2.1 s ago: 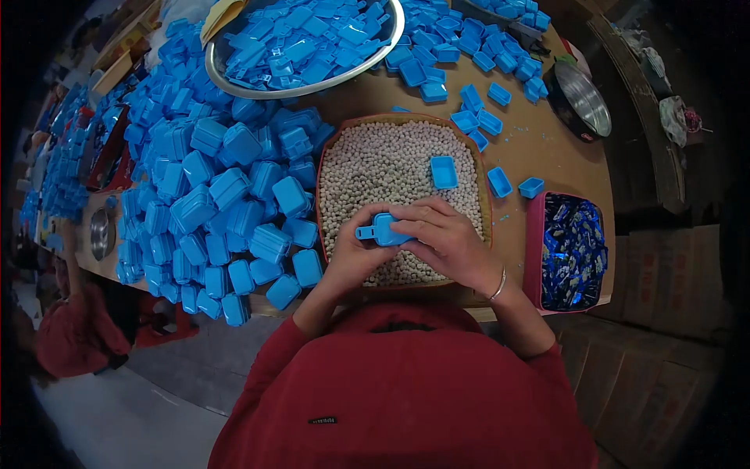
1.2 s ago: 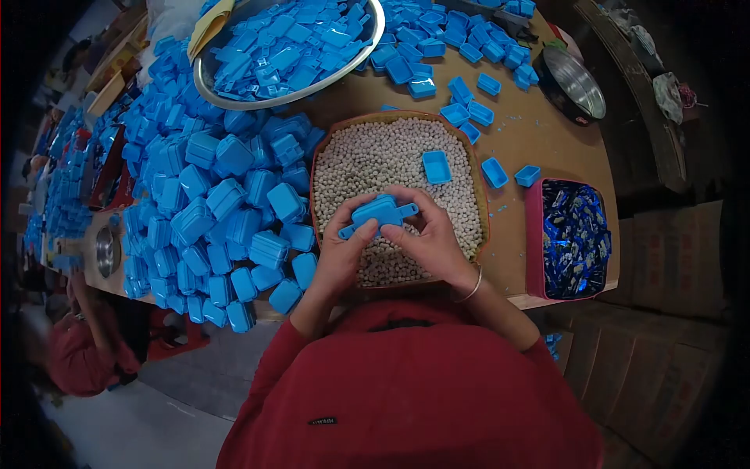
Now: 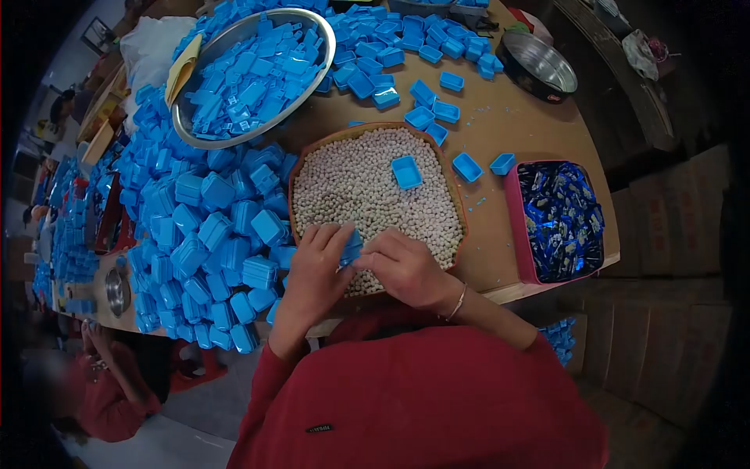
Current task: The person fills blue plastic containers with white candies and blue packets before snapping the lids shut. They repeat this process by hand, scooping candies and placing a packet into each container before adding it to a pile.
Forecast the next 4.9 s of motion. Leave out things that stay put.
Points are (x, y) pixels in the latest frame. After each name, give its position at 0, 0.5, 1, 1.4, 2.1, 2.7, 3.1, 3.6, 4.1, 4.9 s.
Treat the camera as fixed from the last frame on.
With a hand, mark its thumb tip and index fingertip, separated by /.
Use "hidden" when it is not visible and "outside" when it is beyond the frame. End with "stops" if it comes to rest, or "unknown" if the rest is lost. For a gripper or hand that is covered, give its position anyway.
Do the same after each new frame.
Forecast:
blue plastic container with lid: (350, 246) (352, 250) (353, 264) (357, 265) (257, 185) (252, 188) stops
blue plastic container half: (405, 172) (405, 172) (405, 172) (405, 172) (388, 190) (374, 234) (353, 211) stops
blue plastic container half: (466, 166) (466, 166) (466, 166) (466, 166) (466, 166) (466, 162) (376, 228) (349, 239) (359, 245) (351, 236)
left hand: (355, 260)/(351, 219) (365, 263)/(341, 221) (365, 265)/(356, 240) (365, 264)/(360, 240) (267, 202)/(231, 183) (380, 243)/(370, 217) (370, 230)/(372, 211) (342, 233)/(349, 223) (337, 223)/(364, 231) (339, 225)/(349, 219)
right hand: (372, 267)/(361, 263) (375, 253)/(377, 246) (367, 258)/(373, 253) (367, 257)/(375, 252) (397, 208)/(387, 178) (469, 174)/(471, 168) (392, 245)/(389, 215) (391, 265)/(385, 250) (388, 243)/(379, 222) (406, 247)/(404, 243)

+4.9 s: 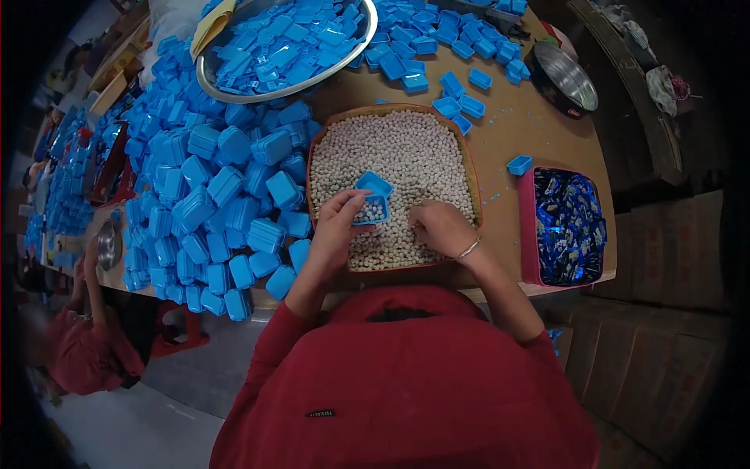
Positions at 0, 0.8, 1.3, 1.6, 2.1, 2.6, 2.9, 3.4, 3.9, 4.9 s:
blue plastic container half: (374, 185) (374, 185) (405, 195) (396, 197) (385, 210) (401, 205) (395, 210) (389, 216) (379, 207) (383, 209)
blue plastic container half: (369, 209) (347, 210) (356, 212) (364, 219) (358, 224) (376, 211) (378, 215) (393, 224) (389, 213) (374, 226)
left hand: (360, 196)/(369, 192) (361, 194)/(366, 190) (376, 205)/(372, 195) (384, 233)/(381, 196) (384, 232)/(382, 199) (391, 233)/(391, 195) (397, 232)/(391, 193) (388, 226)/(388, 204) (377, 214)/(378, 200) (379, 212)/(380, 199)
right hand: (420, 229)/(419, 225) (396, 187)/(391, 176) (414, 209)/(411, 195) (400, 217)/(395, 177) (392, 224)/(373, 197) (412, 224)/(393, 188) (411, 224)/(391, 194) (407, 227)/(401, 190) (406, 217)/(405, 186) (464, 197)/(467, 191)

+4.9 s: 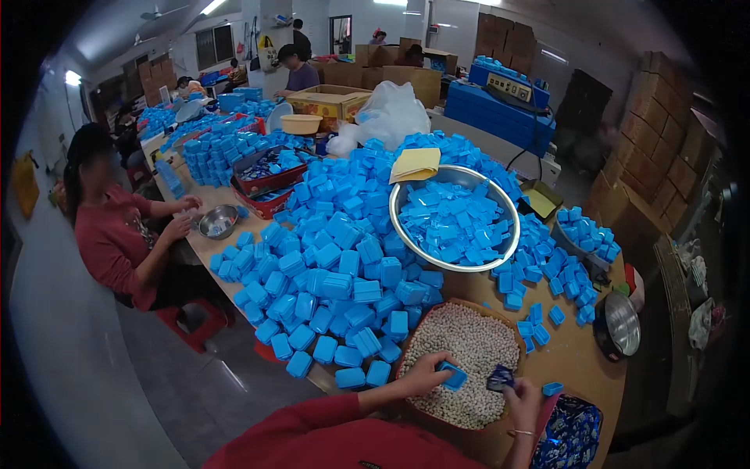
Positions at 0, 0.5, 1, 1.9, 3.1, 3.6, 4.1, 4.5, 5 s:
blue plastic container half: (450, 380) (456, 382) (463, 377) (448, 377) (458, 374) (460, 377) (461, 375) (461, 372) (463, 368)
blue foil packet: (502, 378) (494, 381) (468, 382) (450, 373) (461, 372) hidden hidden hidden hidden
pair of blue foil packets: (497, 381) (485, 366) (478, 362) stops
blue plastic lid with tabs: hidden hidden hidden hidden (485, 354) (461, 373) (463, 373) stops
left hand: (451, 375)/(456, 368) (457, 374)/(466, 369) (460, 374)/(469, 366) (456, 376)/(458, 367) (458, 386)/(465, 362) (459, 388)/(468, 366) (458, 378)/(466, 362) (456, 377)/(465, 358) (450, 376)/(462, 354)
right hand: (506, 392)/(510, 389) (505, 383)/(505, 382) (482, 381)/(479, 380) (492, 270)/(494, 270) (486, 371)/(493, 357) (469, 387)/(473, 375) (471, 377)/(472, 366) (470, 375)/(475, 359) (471, 375)/(476, 355)

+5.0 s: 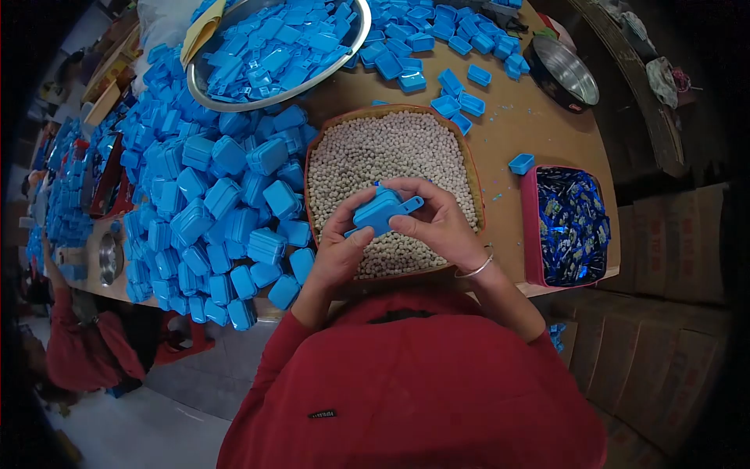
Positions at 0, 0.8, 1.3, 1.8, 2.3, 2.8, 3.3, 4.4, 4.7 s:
blue plastic container half: (380, 213) (387, 209) (381, 225) (367, 228) (378, 251) (384, 217) (373, 206) (383, 240) (385, 234)
blue plastic lid with tabs: (380, 211) (388, 205) (382, 222) (368, 225) (378, 247) (384, 217) (372, 204) (383, 240) (385, 234)
left hand: (371, 233)/(370, 191) (396, 224)/(388, 183) (388, 227)/(387, 200) (389, 237)/(368, 204) (404, 252)/(398, 226) (411, 233)/(389, 184) (386, 220)/(368, 186) (395, 243)/(381, 232) (394, 247)/(382, 237)
right hand: (394, 221)/(385, 186) (390, 230)/(400, 192) (388, 238)/(397, 215) (402, 238)/(402, 226) (410, 248)/(416, 242) (386, 245)/(393, 208) (398, 220)/(406, 195) (399, 234)/(403, 232) (411, 228)/(413, 223)

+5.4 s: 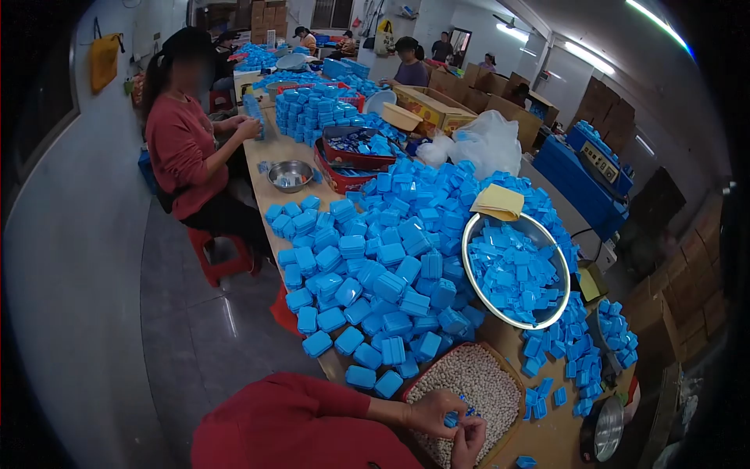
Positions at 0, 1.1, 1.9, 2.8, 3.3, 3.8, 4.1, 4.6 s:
blue plastic container half: (525, 462) (525, 462) (530, 445) (447, 401) (450, 388) (446, 406) stops
pair of blue foil packets: (468, 407) (468, 407) (468, 407) (454, 433) (467, 433) stops
left hand: (458, 427)/(457, 417) (499, 303)/(508, 277) (444, 434)/(453, 424) (446, 410)/(456, 389) (449, 399)/(457, 378) (442, 412)/(458, 399) (447, 419)/(466, 404) (454, 414)/(465, 406)
right hand: (459, 423)/(465, 423) (514, 433)/(516, 434) (540, 452)/(534, 453) (464, 427)/(474, 415) (426, 417)/(433, 407) (462, 426)/(461, 419) (471, 421)/(480, 410) (474, 449)/(479, 446)

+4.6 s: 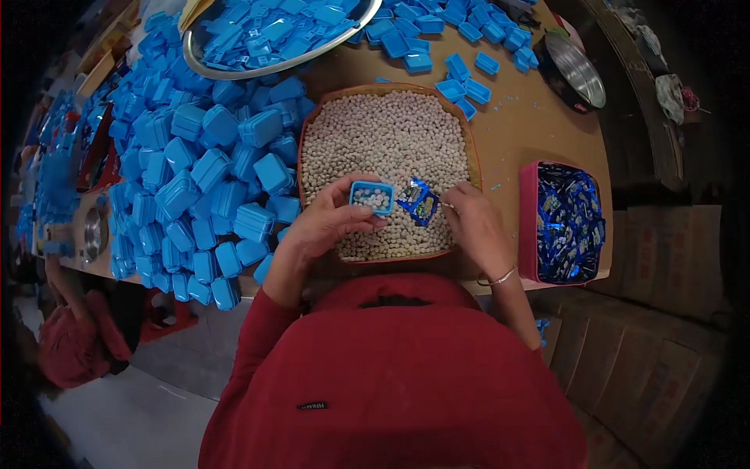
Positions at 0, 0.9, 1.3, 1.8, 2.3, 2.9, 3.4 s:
blue plastic container half: (450, 89) (450, 89) (450, 89) (450, 89) (469, 92) (373, 189) (372, 194)
blue plastic container half: (457, 67) (459, 65) (471, 82) (450, 77) (427, 73) stops
blue plastic container half: (477, 90) (477, 90) (477, 90) (475, 94) (496, 113) stops
left hand: (370, 211)/(377, 183) (369, 192)/(369, 188) (373, 195)/(371, 186) (374, 194)/(372, 185) (374, 197)/(372, 186) (377, 211)/(373, 176) (367, 201)/(365, 174)
right hand: (448, 209)/(449, 201) (464, 74)/(468, 70) (474, 89)/(479, 93) (475, 88)/(486, 93) (477, 90)/(474, 96) (385, 209)/(393, 200) (374, 209)/(374, 193)

